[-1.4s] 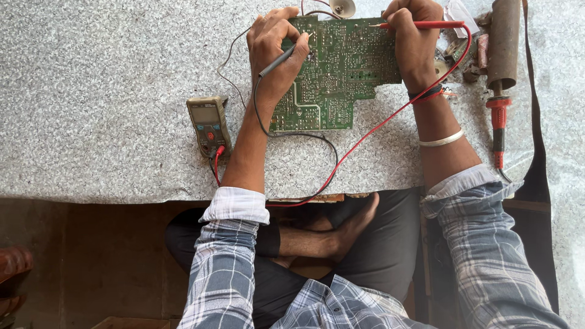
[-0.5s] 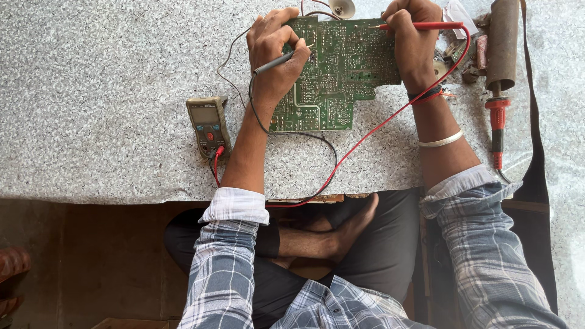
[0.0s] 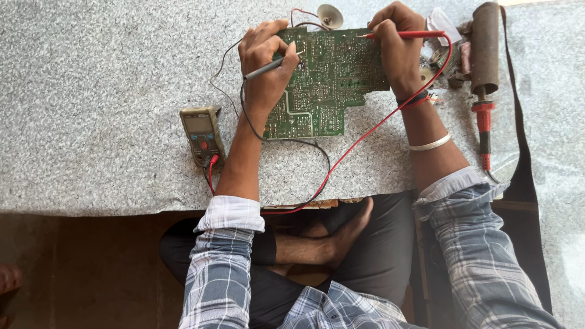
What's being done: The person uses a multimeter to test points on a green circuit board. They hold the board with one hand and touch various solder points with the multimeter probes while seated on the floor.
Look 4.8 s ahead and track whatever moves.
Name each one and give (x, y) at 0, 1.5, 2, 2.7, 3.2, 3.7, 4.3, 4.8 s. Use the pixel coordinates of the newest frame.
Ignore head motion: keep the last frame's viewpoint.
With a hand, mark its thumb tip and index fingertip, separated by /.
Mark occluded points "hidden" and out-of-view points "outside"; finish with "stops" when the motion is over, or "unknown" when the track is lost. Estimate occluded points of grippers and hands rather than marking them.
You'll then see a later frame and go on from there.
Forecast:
red multimeter probe: (407, 35) (402, 35) (407, 34) (408, 33) (408, 33) (389, 33) (385, 28) (383, 28)
right hand: (382, 25)/(373, 29) (378, 26)/(370, 30) (382, 25)/(374, 28) (382, 24)/(374, 28) (383, 24)/(373, 27) (360, 24)/(365, 29) (360, 23)/(361, 27) (360, 22)/(363, 24)

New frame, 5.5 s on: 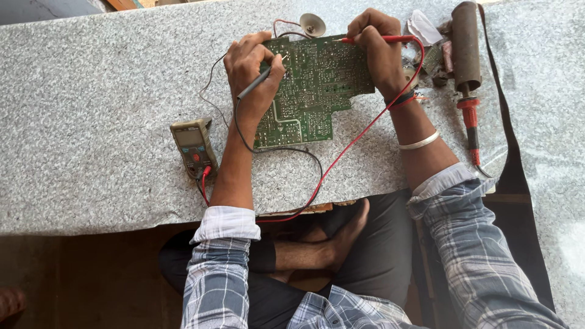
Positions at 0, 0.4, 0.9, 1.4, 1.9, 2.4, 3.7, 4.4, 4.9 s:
red multimeter probe: (379, 39) (379, 38) (379, 38) (366, 34) (391, 34) (408, 36) stops
right hand: (362, 35)/(354, 39) (363, 35)/(356, 37) (364, 34)/(357, 37) (349, 28)/(356, 32) (381, 23)/(367, 26) (413, 8)/(385, 28) (417, 13)/(393, 20) (415, 14)/(390, 27) (416, 15)/(385, 32)

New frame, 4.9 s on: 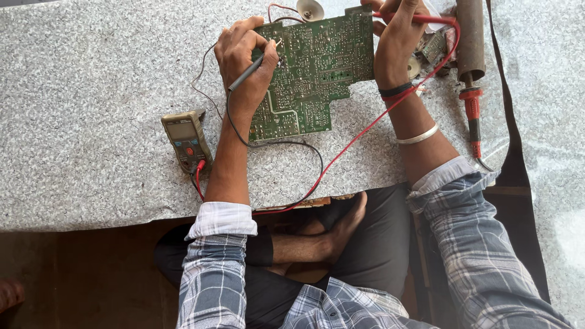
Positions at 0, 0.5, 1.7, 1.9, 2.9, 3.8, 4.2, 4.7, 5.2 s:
red multimeter probe: (413, 17) (411, 18) (403, 21) (403, 20) (402, 20) (401, 20) stops
right hand: outside/(385, 16) outside/(381, 14) outside/(376, 12) outside/(374, 11) stops

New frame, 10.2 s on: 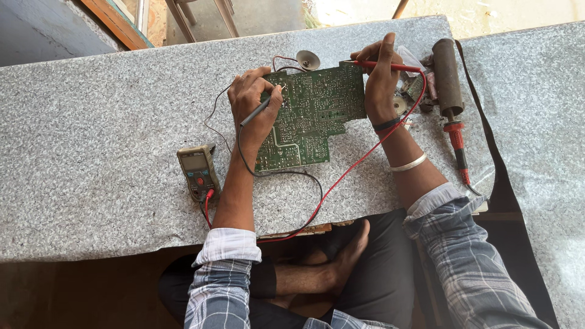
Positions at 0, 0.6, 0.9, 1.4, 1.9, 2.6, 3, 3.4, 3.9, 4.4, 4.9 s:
red multimeter probe: (387, 66) (385, 66) (385, 67) (386, 66) (385, 65) (354, 76) (336, 74) (331, 96) (328, 97) (323, 97) (322, 99)
right hand: (395, 40)/(362, 59) (393, 41)/(361, 60) (394, 42)/(362, 61) (391, 43)/(360, 63) (391, 40)/(358, 61) (332, 69)/(331, 68) (321, 72)/(327, 60) (307, 92)/(308, 85) (309, 101)/(305, 89) (304, 100)/(300, 88) (303, 103)/(300, 92)

